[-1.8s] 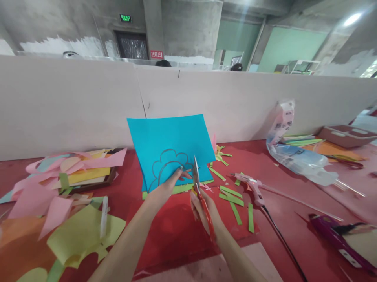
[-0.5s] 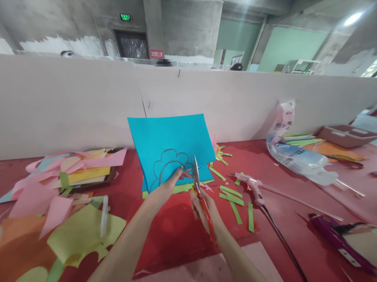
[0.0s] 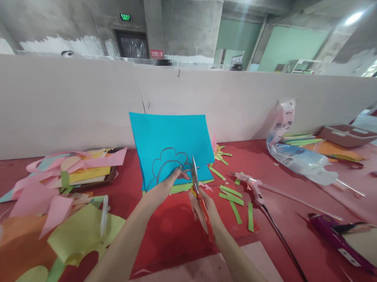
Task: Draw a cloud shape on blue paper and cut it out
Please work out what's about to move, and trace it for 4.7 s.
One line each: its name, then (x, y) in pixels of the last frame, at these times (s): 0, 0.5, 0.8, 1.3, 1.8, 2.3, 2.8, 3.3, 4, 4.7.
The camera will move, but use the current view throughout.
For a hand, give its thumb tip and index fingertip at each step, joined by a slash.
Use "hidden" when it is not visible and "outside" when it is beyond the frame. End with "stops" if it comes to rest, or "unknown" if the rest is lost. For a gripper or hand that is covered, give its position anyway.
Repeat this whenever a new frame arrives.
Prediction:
blue paper with cloud drawing: (172, 146) (171, 145) (174, 143) (173, 144) (179, 141) (182, 140) (186, 140) (190, 141) (183, 140) (189, 142)
left hand: (181, 166)/(188, 180) (176, 166)/(184, 182) (179, 164)/(182, 177) (183, 165)/(183, 166) (180, 164)/(183, 166) (177, 162)/(180, 166) (175, 162)/(178, 166) (173, 159)/(175, 170) (175, 161)/(175, 169) (171, 160)/(176, 169)
right hand: (187, 196)/(192, 200) (185, 197)/(188, 199) (184, 199)/(188, 200) (186, 196)/(189, 199) (184, 199)/(187, 201) (184, 201)/(188, 201) stops

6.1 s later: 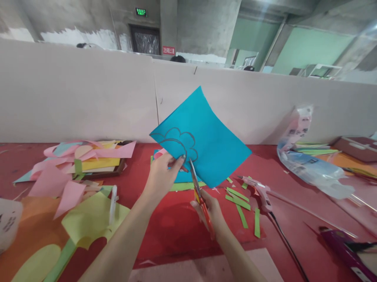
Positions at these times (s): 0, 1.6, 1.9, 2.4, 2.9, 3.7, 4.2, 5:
blue paper with cloud drawing: (200, 140) (188, 144) (189, 144) hidden hidden (198, 143) (203, 145) (207, 148)
red and yellow scissors: (199, 194) (208, 192) (207, 192) (207, 192) (205, 193) (203, 195) (202, 194) (200, 196)
left hand: (185, 156)/(186, 163) (197, 165)/(193, 183) (197, 166)/(193, 183) unknown
right hand: (190, 201)/(193, 199) (202, 195)/(203, 209) (201, 195)/(204, 209) (200, 196)/(204, 208) (199, 197)/(203, 209) (194, 199)/(196, 203) (193, 202)/(200, 206) (191, 204)/(198, 208)

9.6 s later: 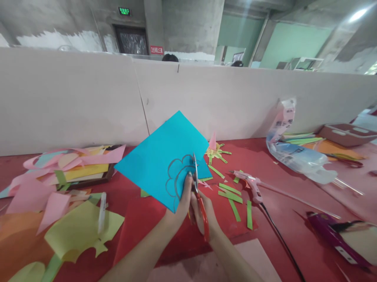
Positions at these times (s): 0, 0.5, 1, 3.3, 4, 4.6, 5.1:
blue paper with cloud drawing: hidden hidden (168, 155) (185, 153) (189, 149) stops
right hand: (187, 196)/(184, 195) (187, 196)/(185, 200) (187, 196)/(189, 205) (197, 187)/(195, 199) (195, 189)/(193, 200) (192, 189)/(192, 202) (189, 192)/(190, 203)

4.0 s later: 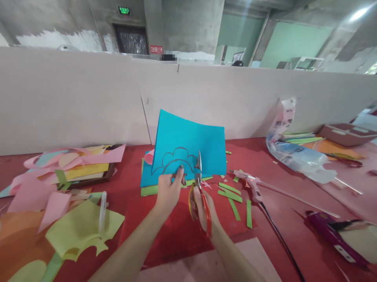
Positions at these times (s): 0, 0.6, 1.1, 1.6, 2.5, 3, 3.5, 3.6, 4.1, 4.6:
red and yellow scissors: (200, 187) (197, 188) (194, 189) stops
left hand: (183, 168)/(183, 182) (178, 164)/(179, 180) (171, 161)/(172, 173) (166, 158)/(166, 169) (171, 159)/(170, 170) (174, 160)/(172, 172) (173, 159)/(170, 173) (173, 159)/(170, 173) (170, 158)/(166, 169) (173, 159)/(169, 169)
right hand: (195, 188)/(193, 199) (192, 188)/(192, 201) (189, 191)/(190, 202) (186, 194)/(188, 204) stops

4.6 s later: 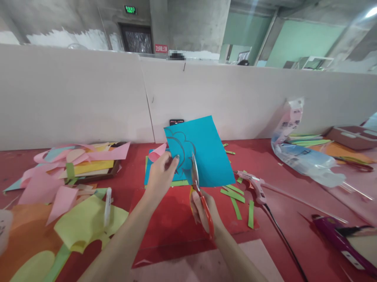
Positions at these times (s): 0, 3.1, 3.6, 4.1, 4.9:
right hand: (193, 193)/(194, 205) (187, 200)/(193, 207) unknown

